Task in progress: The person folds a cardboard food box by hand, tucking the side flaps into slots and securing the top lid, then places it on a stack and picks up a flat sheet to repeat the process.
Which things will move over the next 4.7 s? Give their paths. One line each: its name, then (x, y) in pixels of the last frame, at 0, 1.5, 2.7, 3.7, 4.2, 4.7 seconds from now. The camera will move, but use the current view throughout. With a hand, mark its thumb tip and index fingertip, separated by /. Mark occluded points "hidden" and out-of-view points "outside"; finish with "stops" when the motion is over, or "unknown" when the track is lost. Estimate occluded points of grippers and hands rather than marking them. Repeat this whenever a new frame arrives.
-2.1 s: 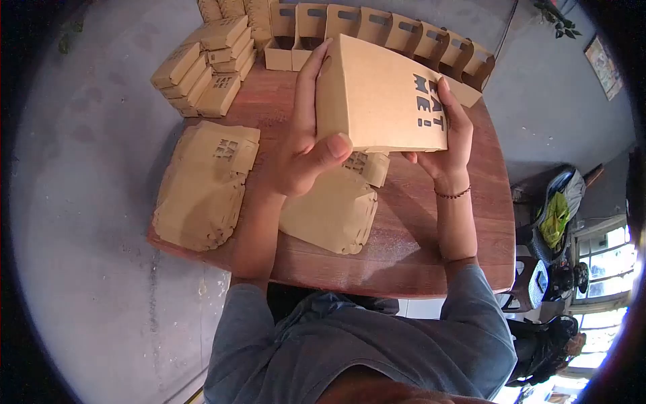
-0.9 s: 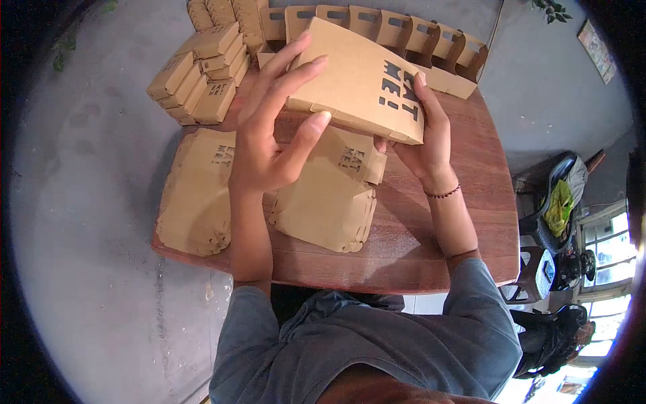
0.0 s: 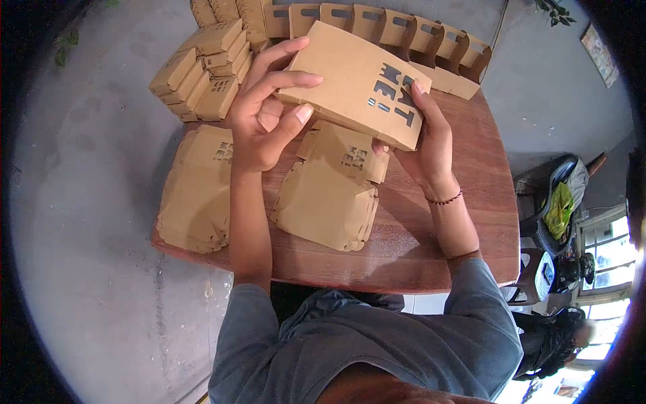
folded cardboard EAT ME food box: (355, 85) (382, 80) (219, 88) (212, 88) stops
left hand: (305, 111)/(318, 84) (342, 125)/(287, 30) (299, 142)/(273, 100) (288, 149)/(267, 102) (325, 159)/(316, 118) (318, 247)/(344, 207)
right hand: (419, 83)/(385, 78) (444, 90)/(421, 72) (213, 62)/(218, 69) (245, 87)/(261, 83) (385, 154)/(393, 139) (383, 157)/(391, 141)

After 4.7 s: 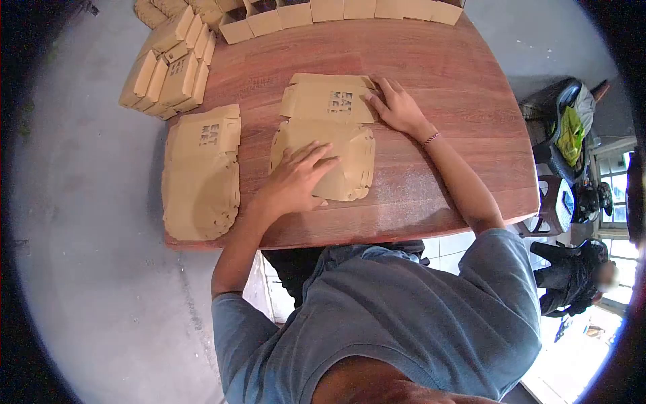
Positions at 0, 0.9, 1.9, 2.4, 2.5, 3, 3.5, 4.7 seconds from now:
die-cut cardboard EAT ME box sheet: (326, 136) (231, 51) (356, 90) (362, 88) (355, 81) (328, 131) (327, 121) (297, 108)
left hand: (321, 204)/(337, 157) (142, 89)/(155, 81) (332, 134)/(323, 109) (342, 126)/(323, 97) (333, 115)/(312, 85) (271, 61)/(265, 46) (271, 88)/(274, 78) (276, 69)/(257, 48)
right hand: (369, 96)/(375, 78) (403, 67)/(405, 48) (413, 76)/(425, 57) (354, 124)/(354, 116) (349, 116)/(347, 109) (309, 69)/(317, 70) (302, 77)/(307, 79) (294, 64)/(301, 28)

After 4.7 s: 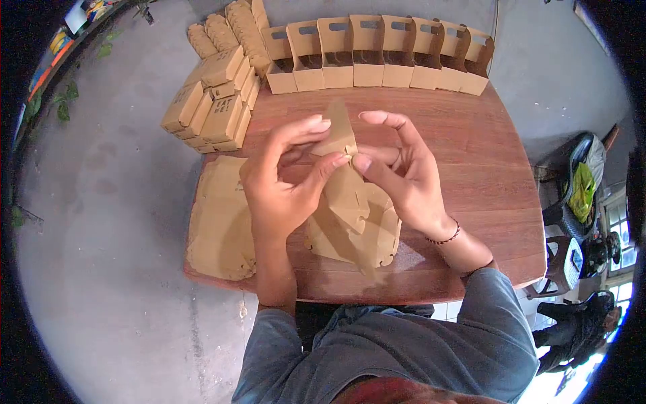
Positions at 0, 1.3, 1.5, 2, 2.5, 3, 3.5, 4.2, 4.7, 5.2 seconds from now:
die-cut cardboard EAT ME box sheet: (348, 187) (365, 182) (350, 171) (366, 167) (368, 163) (361, 171) (367, 159) (367, 164) (349, 168) (355, 193)
left hand: (342, 156)/(330, 135) (335, 153)/(330, 155) (304, 141)/(295, 144) (374, 212)/(378, 173) (359, 174)/(343, 170) (342, 177)/(334, 170) (353, 184)/(338, 175) (353, 187)/(353, 174) (356, 188)/(326, 105) (362, 201)/(345, 143)
right hand: (358, 156)/(365, 118) (361, 161)/(366, 148) (360, 167)/(364, 155) (373, 131)/(376, 134) (364, 147)/(362, 151) (358, 159)/(353, 159) (364, 181)/(369, 171) (369, 187)/(372, 161) (351, 194)/(343, 165) (362, 165)/(344, 174)

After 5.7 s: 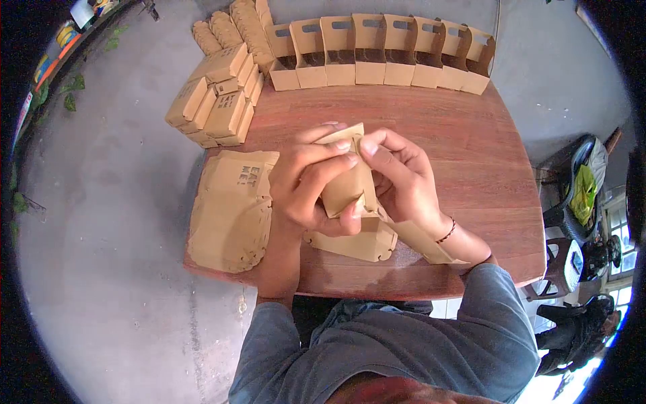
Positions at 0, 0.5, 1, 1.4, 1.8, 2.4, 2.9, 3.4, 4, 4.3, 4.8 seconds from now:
die-cut cardboard EAT ME box sheet: (358, 184) (353, 178) (337, 172) (334, 170) (330, 140) (319, 140) (339, 123) (379, 108) (366, 109) (367, 111) (394, 126)
left hand: (360, 196)/(350, 154) (354, 191)/(334, 166) (334, 177)/(313, 157) (335, 175)/(310, 157) (302, 185)/(272, 151) (264, 130)/(247, 94) (354, 169)/(356, 167) (369, 169)/(359, 162) (351, 158)/(337, 153) (346, 153)/(337, 148) (345, 159)/(337, 147)
right hand: (363, 145)/(354, 152) (358, 150)/(350, 159) (343, 200)/(350, 197) (348, 197)/(349, 193) (350, 191)/(349, 183) (338, 198)/(331, 188) (367, 150)/(350, 142) (374, 150)/(370, 127) (368, 146)/(366, 139) (361, 148)/(361, 145) (362, 166)/(371, 161)

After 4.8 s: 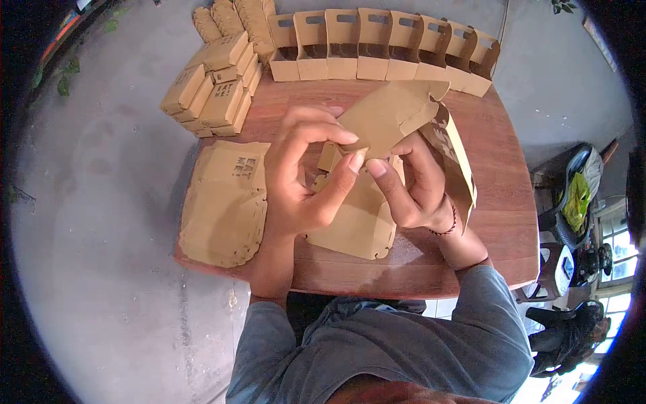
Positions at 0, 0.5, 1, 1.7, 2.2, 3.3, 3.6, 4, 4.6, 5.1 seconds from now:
die-cut cardboard EAT ME box sheet: (409, 123) (399, 129) (376, 108) (369, 130) (371, 142) (366, 156) (364, 154) (356, 145) (367, 142) (362, 122)
left hand: (356, 155)/(349, 142) (356, 180)/(355, 160) (362, 155)/(320, 65) (354, 143)/(336, 103) (331, 151)/(346, 147) (324, 166)/(337, 166) (325, 165)/(345, 159) (340, 156)/(351, 143) (335, 143)/(319, 133) (299, 139)/(271, 148)
right hand: (372, 163)/(381, 158) (368, 178)/(377, 172) (354, 185)/(370, 132) (363, 160)/(355, 130) (358, 147)/(352, 139) (358, 153)/(342, 146) (360, 139)/(347, 140) (363, 130)/(348, 118) (354, 155)/(368, 131) (362, 146)/(366, 134)

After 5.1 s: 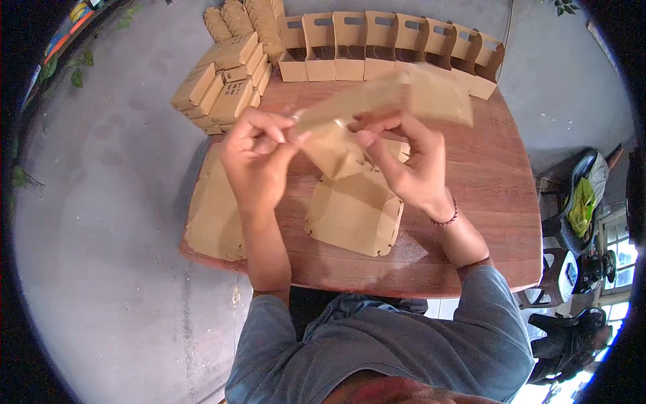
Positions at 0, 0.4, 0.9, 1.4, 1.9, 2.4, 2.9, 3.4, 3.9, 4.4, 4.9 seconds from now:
die-cut cardboard EAT ME box sheet: (363, 116) (359, 108) (351, 106) (395, 142) (385, 143) (383, 146) (382, 146) (383, 156) (383, 155) (366, 141) (364, 134)
left hand: (304, 131)/(277, 139) (284, 126)/(269, 140) (262, 124)/(257, 141) (357, 142)/(346, 125) (348, 137)/(341, 133) (355, 136)/(344, 131) (353, 133)/(344, 128) (356, 144)/(345, 142) (375, 144)/(355, 126) (355, 140)/(342, 102) (353, 147)/(348, 99)
right hand: (363, 139)/(368, 129) (454, 108)/(413, 111) (432, 150)/(423, 144) (395, 129)/(400, 126) (382, 143)/(390, 138) (374, 143)/(380, 137) (372, 143)/(378, 137) (384, 147)/(381, 139) (383, 147)/(382, 138) (370, 140)/(367, 135) (366, 136)/(359, 131)

